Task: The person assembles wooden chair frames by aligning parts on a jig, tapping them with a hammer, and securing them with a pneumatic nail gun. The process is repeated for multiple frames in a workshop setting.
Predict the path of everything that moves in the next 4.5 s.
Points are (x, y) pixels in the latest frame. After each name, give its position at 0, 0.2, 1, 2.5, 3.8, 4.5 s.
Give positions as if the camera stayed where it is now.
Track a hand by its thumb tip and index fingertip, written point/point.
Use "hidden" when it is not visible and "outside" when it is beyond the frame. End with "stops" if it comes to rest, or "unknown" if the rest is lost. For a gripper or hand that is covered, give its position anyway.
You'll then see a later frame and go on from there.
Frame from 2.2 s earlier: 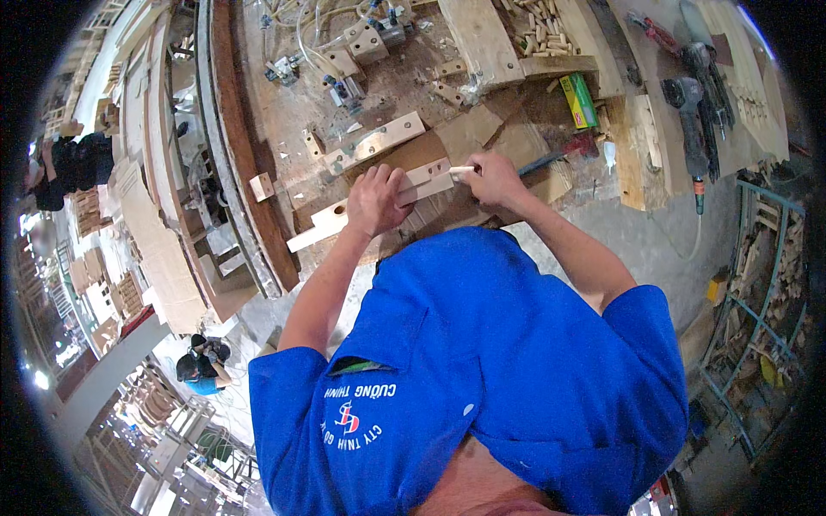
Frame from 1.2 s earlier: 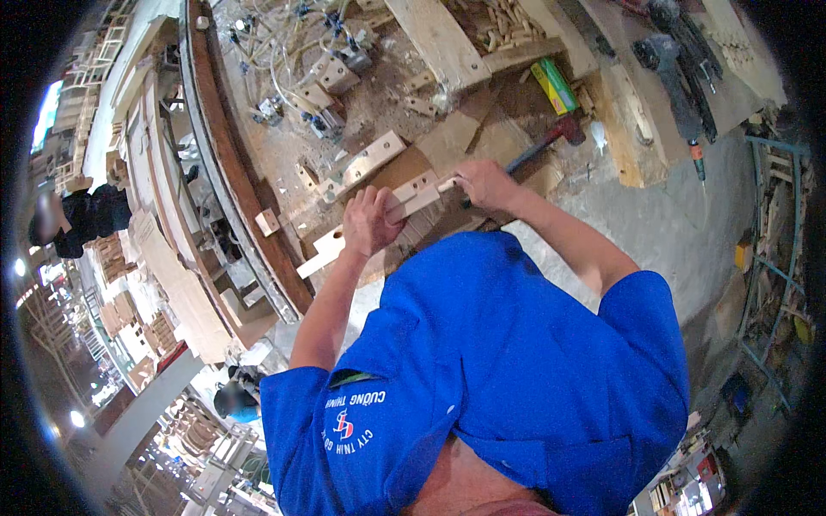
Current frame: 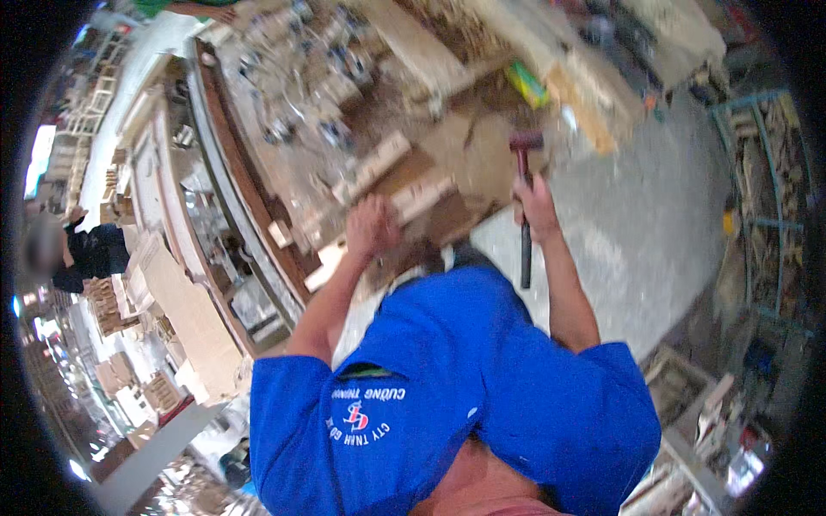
red-headed hammer: (524, 187) (526, 215) (603, 193) (515, 145) (506, 131) (506, 131)
long mitred wooden rail: (377, 235) (374, 231) (373, 230) (354, 201) (163, 246) (164, 229)
short mitred wooden rail: (398, 204) (392, 205) (390, 205) (354, 173) (167, 147) (188, 162)
small wooden dowels: (448, 188) (448, 188) (448, 188) (415, 124) (126, 195) hidden
left hand: (392, 224)/(381, 205) (402, 226)/(385, 205) (403, 223)/(384, 204) (376, 202)/(345, 186) (188, 238)/(137, 194) (188, 239)/(127, 193)
right hand: (517, 181)/(519, 187) (524, 194)/(520, 206) (617, 166)/(606, 166) (509, 130)/(531, 118) (219, 163)/(167, 117) (254, 179)/(187, 129)

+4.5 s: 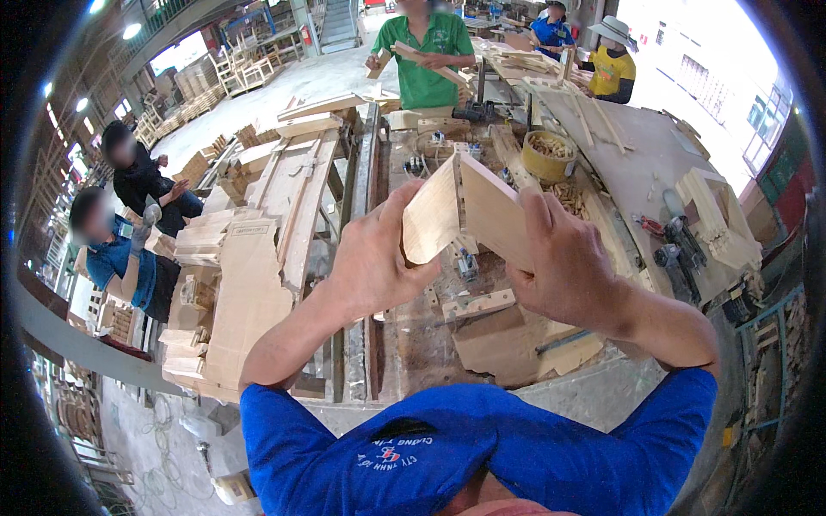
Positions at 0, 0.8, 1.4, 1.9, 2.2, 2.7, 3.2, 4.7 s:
long mitred wooden rail: (423, 230) (523, 265) (474, 292) (469, 298) (459, 301) (465, 303) (468, 299) (460, 302)
short mitred wooden rail: (497, 214) (544, 127) (524, 234) stops
left hand: (432, 250)/(419, 183) (473, 277)/(472, 230) (449, 308)/(452, 285) (434, 311)/(434, 292) (415, 314)/(421, 296) (419, 315)/(425, 310) (430, 299)/(421, 294) (425, 241)/(421, 237)
right hand: (522, 253)/(525, 203) (547, 207)/(564, 200) (511, 275)/(511, 281) (502, 310)/(508, 276) (506, 313)/(500, 273) (510, 311)/(504, 275) (519, 307)/(511, 270) (515, 307)/(510, 272)

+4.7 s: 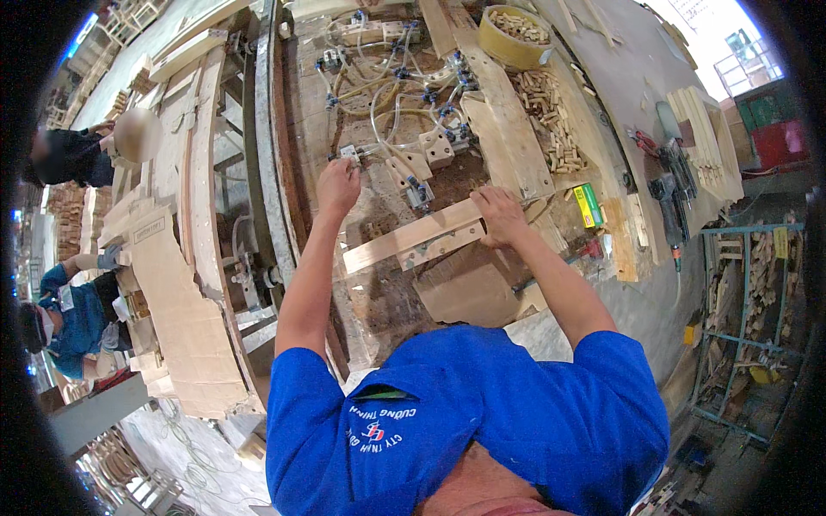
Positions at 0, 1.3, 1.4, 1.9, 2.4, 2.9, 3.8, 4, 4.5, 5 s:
red-headed hammer: (581, 253) (566, 269) (566, 268) (552, 273) (553, 271) (563, 272) (563, 267) (559, 269) (585, 263) (562, 243)
long mitred wooden rail: (416, 233) (424, 220) stops
left hand: (358, 166)/(353, 161) (473, 299)/(462, 287) (472, 301)/(462, 289) (468, 290)/(459, 279) (474, 293)/(466, 283) (472, 296)/(465, 284) (467, 297)/(461, 286) (459, 290)/(452, 280) (411, 266)/(403, 252) (396, 253)/(387, 243)
right hand: (484, 235)/(475, 193) (548, 256)/(557, 248) (548, 256)/(555, 249) (548, 251)/(556, 244) (549, 251)/(555, 247) (550, 250)/(556, 248) (553, 254)/(570, 253) (555, 252)/(561, 255) (571, 260)/(571, 257) (556, 258)/(563, 240)

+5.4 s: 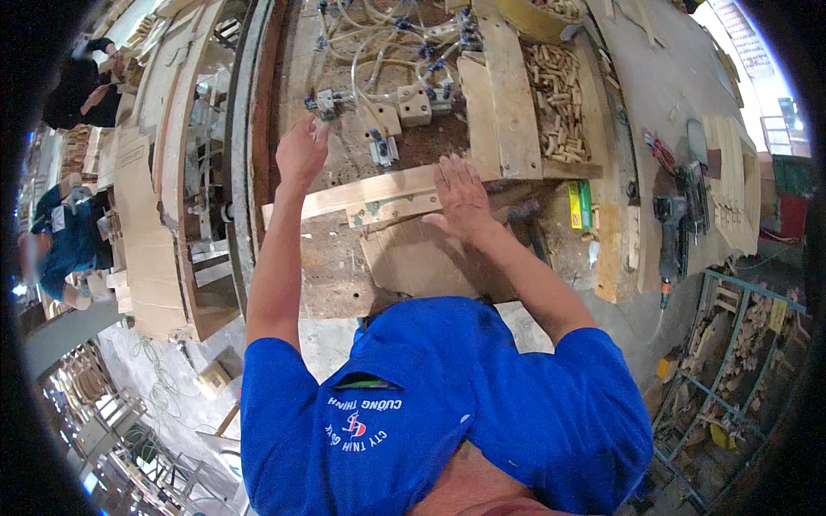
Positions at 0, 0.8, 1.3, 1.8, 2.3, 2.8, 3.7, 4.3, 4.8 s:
red-headed hammer: (532, 226) (532, 226) (532, 226) (528, 255) (661, 208) (514, 194) (545, 247) (543, 255) (543, 255)
grey pneumatic nail gun: (672, 232) (672, 232) (672, 232) (672, 232) (672, 232) (672, 232) (672, 232) (672, 221) (631, 235)
left hand: (325, 126)/(312, 116) (327, 109)/(324, 109) (336, 142)/(323, 131) (390, 231)/(384, 223) (392, 244)/(388, 234) (391, 250)/(386, 243) (399, 255)/(396, 248) (426, 240)/(422, 232) (495, 248)/(492, 239)
right hand: (429, 212)/(438, 164) (431, 216)/(437, 166) (469, 229)/(486, 196) (523, 248)/(519, 251) (641, 190)/(643, 183) (508, 185)/(520, 172) (543, 253)/(552, 251) (662, 227)/(686, 211) (629, 228)/(631, 220)

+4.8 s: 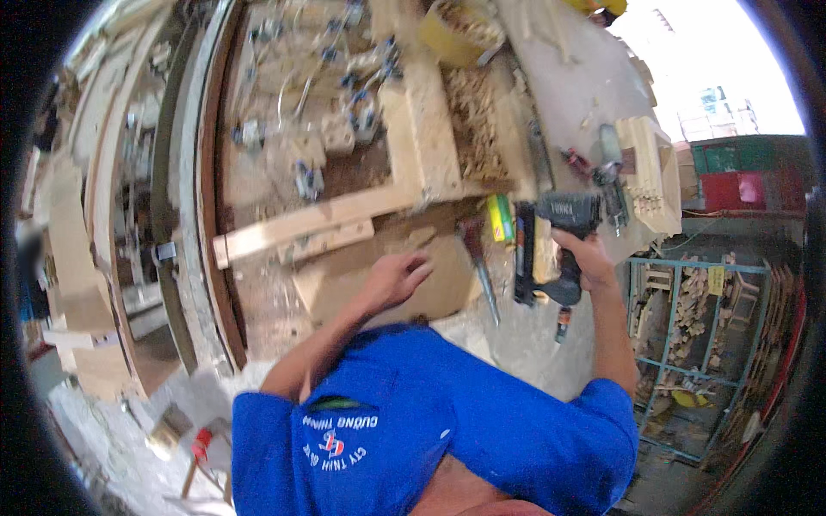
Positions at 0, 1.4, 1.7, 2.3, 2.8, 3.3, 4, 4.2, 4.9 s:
grey pneumatic nail gun: (558, 239) (448, 195) (452, 202) (482, 213) (596, 217) (583, 220) (589, 228) stops
long mitred wooden rail: (320, 217) (320, 217) (320, 217) (320, 217) (320, 217) (320, 217) (327, 213) (324, 211) (536, 94)
short mitred wooden rail: (400, 135) (400, 135) (400, 135) (400, 135) (400, 135) (400, 135) (404, 142) (401, 141) outside
left hand: (427, 268)/(422, 260) (443, 219)/(454, 218) (443, 227)/(451, 229) (450, 241)/(454, 243) (271, 153)/(262, 156) (257, 142)/(248, 149) (293, 211)/(281, 216) (293, 196)/(273, 212) (472, 129)/(465, 147)
right hand: (555, 233)/(555, 226) (433, 193)/(436, 198) (432, 197)/(431, 199) (473, 212)/(474, 202) (589, 224)/(609, 204) (575, 237)/(598, 210) (479, 266)/(487, 245) (447, 276)/(451, 257) (410, 223)/(424, 170)

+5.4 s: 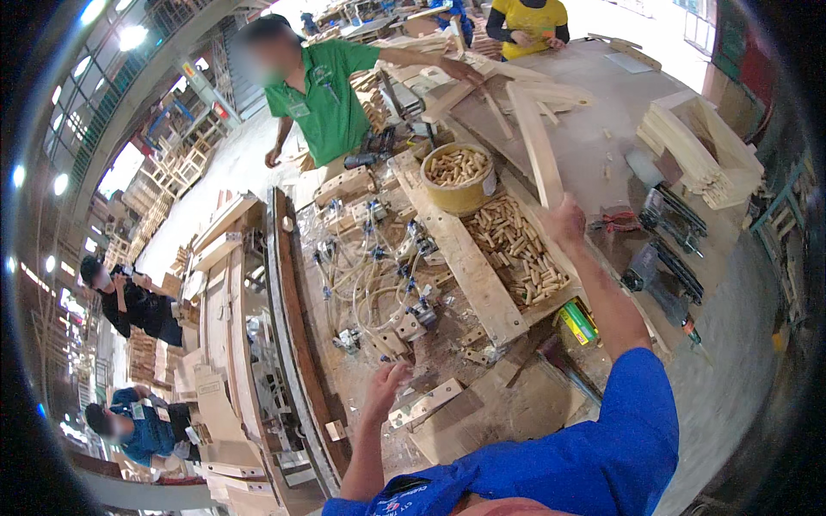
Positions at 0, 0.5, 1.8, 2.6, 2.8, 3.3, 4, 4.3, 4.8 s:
long mitred wooden rail: (539, 152) (499, 111) hidden (489, 152) (489, 152) hidden hidden hidden hidden
pair of drilled wooden rails: (232, 475) (232, 475) (230, 490) (414, 449) (434, 447) stops
small wooden dowels: hidden hidden hidden hidden hidden (514, 249) (518, 332) (500, 416) (494, 420)
left hand: (401, 364)/(410, 366) (383, 403)/(390, 400) (228, 494)/(211, 469) (429, 460)/(406, 444) (459, 449)/(445, 433) (456, 447)/(448, 428) (460, 444)/(451, 427) stops
right hand: (540, 208)/(558, 198) (485, 133)/(504, 130) (498, 417)/(501, 404) (529, 329)/(531, 317) (520, 276)/(520, 267) (517, 250)/(516, 240) (523, 337)/(524, 330) (505, 419)/(505, 415) (498, 422)/(498, 417)

